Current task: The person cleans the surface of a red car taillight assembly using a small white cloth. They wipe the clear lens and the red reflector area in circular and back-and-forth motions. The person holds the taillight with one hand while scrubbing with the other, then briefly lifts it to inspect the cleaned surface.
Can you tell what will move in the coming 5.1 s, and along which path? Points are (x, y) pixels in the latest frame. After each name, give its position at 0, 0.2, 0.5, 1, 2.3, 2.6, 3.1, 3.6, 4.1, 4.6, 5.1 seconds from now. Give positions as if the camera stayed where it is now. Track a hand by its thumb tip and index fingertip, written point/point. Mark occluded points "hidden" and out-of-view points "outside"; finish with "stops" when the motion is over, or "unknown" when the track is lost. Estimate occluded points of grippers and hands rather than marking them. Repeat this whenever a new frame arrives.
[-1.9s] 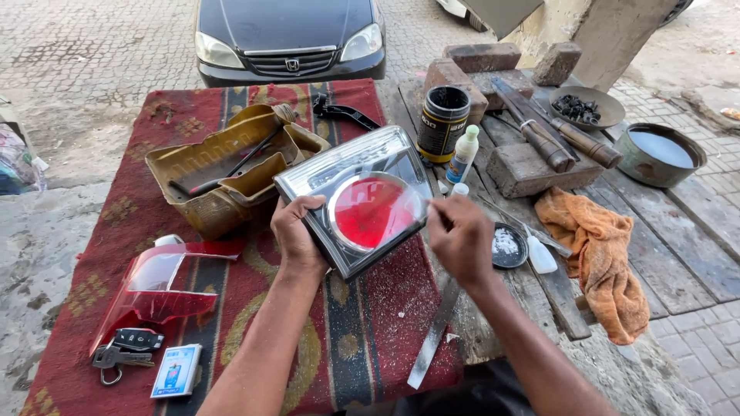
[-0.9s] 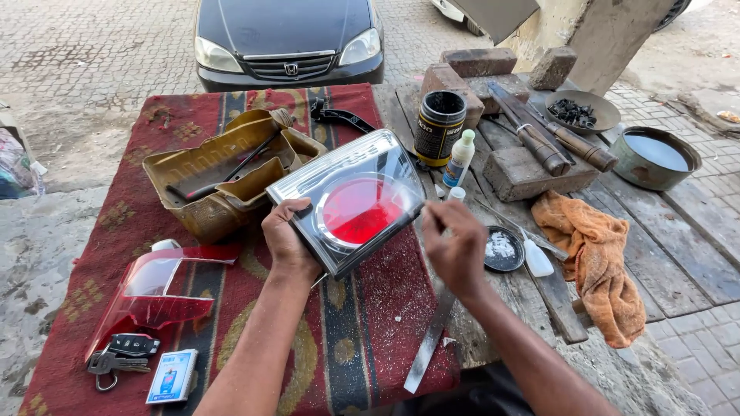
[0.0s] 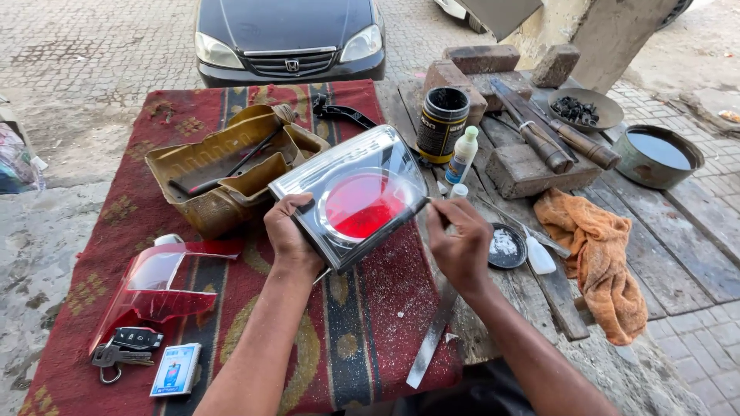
small flat metal scraper blade: (431, 202) (427, 205) (425, 208) (413, 220) (415, 213) (416, 211) (423, 202) (427, 200) (419, 212) (412, 219) (412, 214)
right hand: (427, 210)/(427, 207) (424, 214)/(422, 209) (424, 218)/(421, 217) (410, 229)/(406, 223) (414, 220)/(408, 218) (417, 217)/(412, 215) (425, 208)/(421, 204) (427, 209)/(424, 205) (420, 221)/(416, 219) (408, 230)/(405, 228) (408, 225)/(407, 223)

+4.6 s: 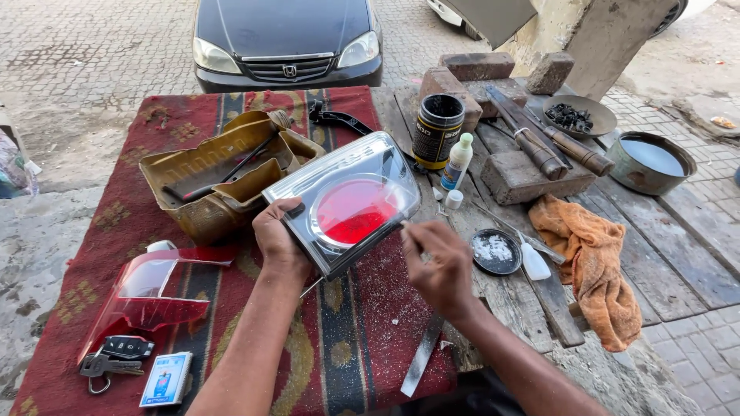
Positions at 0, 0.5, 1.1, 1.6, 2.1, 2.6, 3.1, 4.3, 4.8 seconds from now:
car taillight assembly with red round reflector: (343, 203) (343, 203) (345, 204) (351, 208) (356, 212) (368, 223) stops
small flat metal scraper blade: (407, 225) (407, 221) (428, 200) (440, 197) (435, 214) (442, 215) (420, 236) (410, 248) (411, 245)
left hand: (304, 197)/(307, 202) (304, 199)/(305, 201) (304, 200)/(305, 203) (319, 199)/(308, 192) (326, 207)/(310, 186) (331, 195)/(328, 193) (339, 185)/(323, 197) (336, 179)/(318, 191) (334, 180)/(319, 194)
right hand: (403, 237)/(400, 235) (403, 231)/(402, 229) (427, 207)/(425, 205) (441, 203)/(439, 200) (434, 213)/(434, 209) (437, 219)/(443, 214) (422, 236)/(417, 235) (418, 258)/(406, 256) (419, 248)/(410, 248)

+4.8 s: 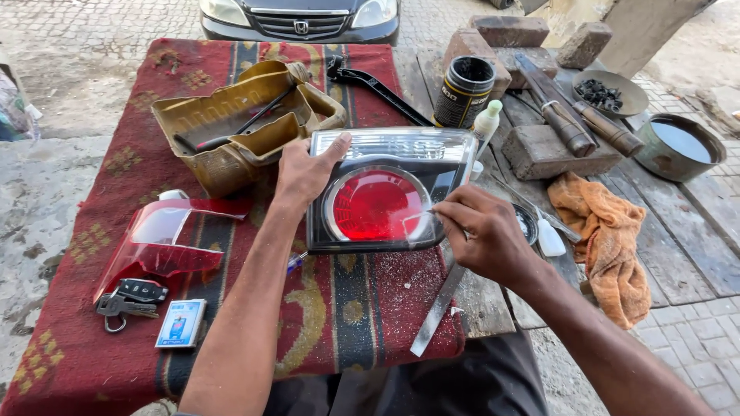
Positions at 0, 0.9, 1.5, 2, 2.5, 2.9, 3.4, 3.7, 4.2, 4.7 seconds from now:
car taillight assembly with red round reflector: (388, 190) (387, 189) (386, 189) (387, 190) (388, 188) (389, 176) (389, 182) (389, 182) (390, 158) (393, 153)
small flat metal scraper blade: (432, 210) (434, 205) (434, 208) (439, 209) (464, 195) (465, 214) (454, 218) (452, 217) (466, 206) (433, 178)
left hand: (356, 137)/(337, 152) (355, 137)/(334, 151) (354, 136)/(337, 152) (356, 136)/(340, 154) (352, 136)/(334, 151) (376, 125)/(351, 123) (355, 200)/(352, 209) (355, 215)/(351, 221) (365, 155)/(333, 181) (384, 150)/(360, 147)
right hand: (441, 214)/(431, 213) (441, 221)/(429, 221) (440, 219)/(430, 220) (448, 221)/(440, 217) (464, 204)/(462, 200) (459, 192)/(459, 189) (446, 194)/(445, 190) (442, 194)/(441, 191) (457, 179)/(455, 177) (434, 182)/(434, 176)

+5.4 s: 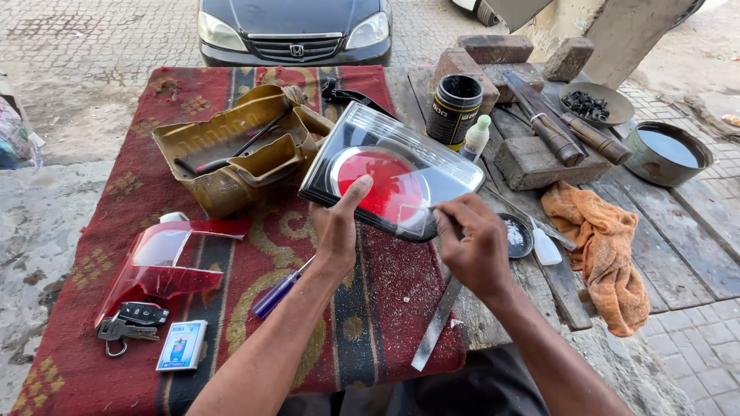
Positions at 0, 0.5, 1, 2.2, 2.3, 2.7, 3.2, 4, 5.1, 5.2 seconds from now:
small flat metal scraper blade: (435, 209) (438, 207) (442, 217) (442, 216) (438, 218) (447, 213) (433, 224) (442, 219) (447, 223) (440, 229)
right hand: (439, 215)/(434, 213) (441, 210)/(438, 207) (444, 222)/(437, 221) (443, 221)/(437, 218) (438, 224)/(432, 221) (447, 219)/(443, 216) (432, 232)/(426, 229) (442, 226)/(437, 223) (447, 229)/(442, 225) (441, 237)/(436, 234)

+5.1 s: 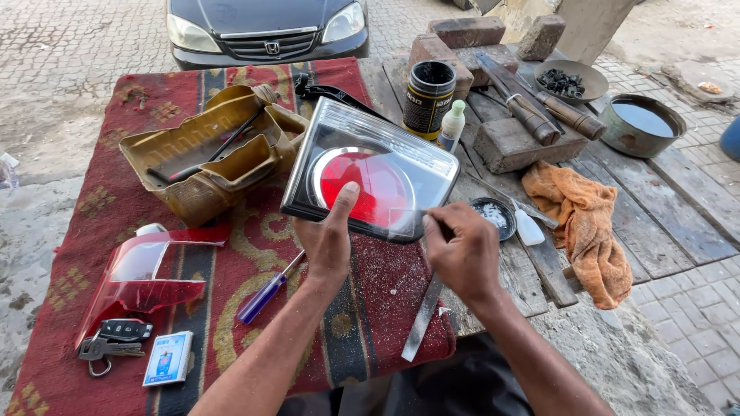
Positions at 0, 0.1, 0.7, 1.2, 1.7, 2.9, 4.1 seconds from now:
small flat metal scraper blade: (425, 213) (420, 220) (425, 206) (419, 207) (431, 201) (416, 268) (416, 268)
left hand: (360, 186)/(334, 173) (359, 186)/(335, 175) (357, 185)/(332, 175) (356, 182)/(332, 172) (343, 175)/(316, 171) (343, 171)/(321, 167) (337, 179)/(305, 159)
right hand: (429, 218)/(424, 215) (423, 228)/(418, 224) (429, 213)/(423, 209) (422, 217)/(416, 214) (434, 206)/(437, 200) (385, 245)/(411, 199) (392, 273)/(395, 249)

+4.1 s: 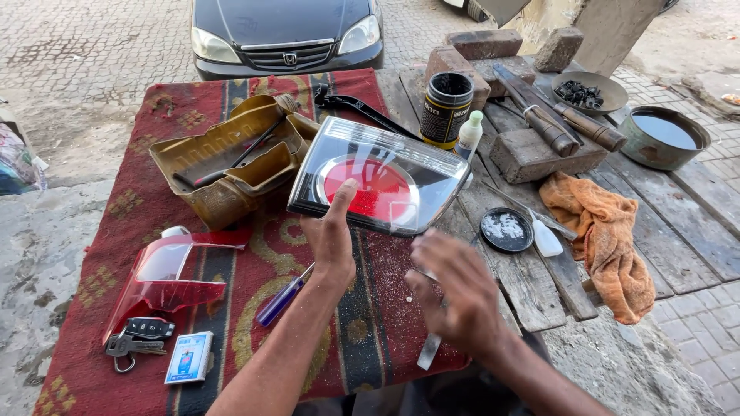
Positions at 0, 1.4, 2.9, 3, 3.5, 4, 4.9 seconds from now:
small flat metal scraper blade: (430, 275) (430, 275) (430, 275) (430, 275) (437, 275) (443, 243) (428, 219)
left hand: (355, 186)/(324, 167) (365, 176)/(337, 168) (356, 187)/(323, 171) (355, 187)/(322, 168) (356, 187)/(329, 168) (360, 185)/(336, 177) (358, 177)/(333, 172)
right hand: (409, 278)/(412, 256) (370, 282)/(382, 223) (410, 287)/(428, 230) (440, 270)/(450, 241) (435, 284)/(438, 270) (451, 251)/(447, 253) (434, 232)/(433, 222)

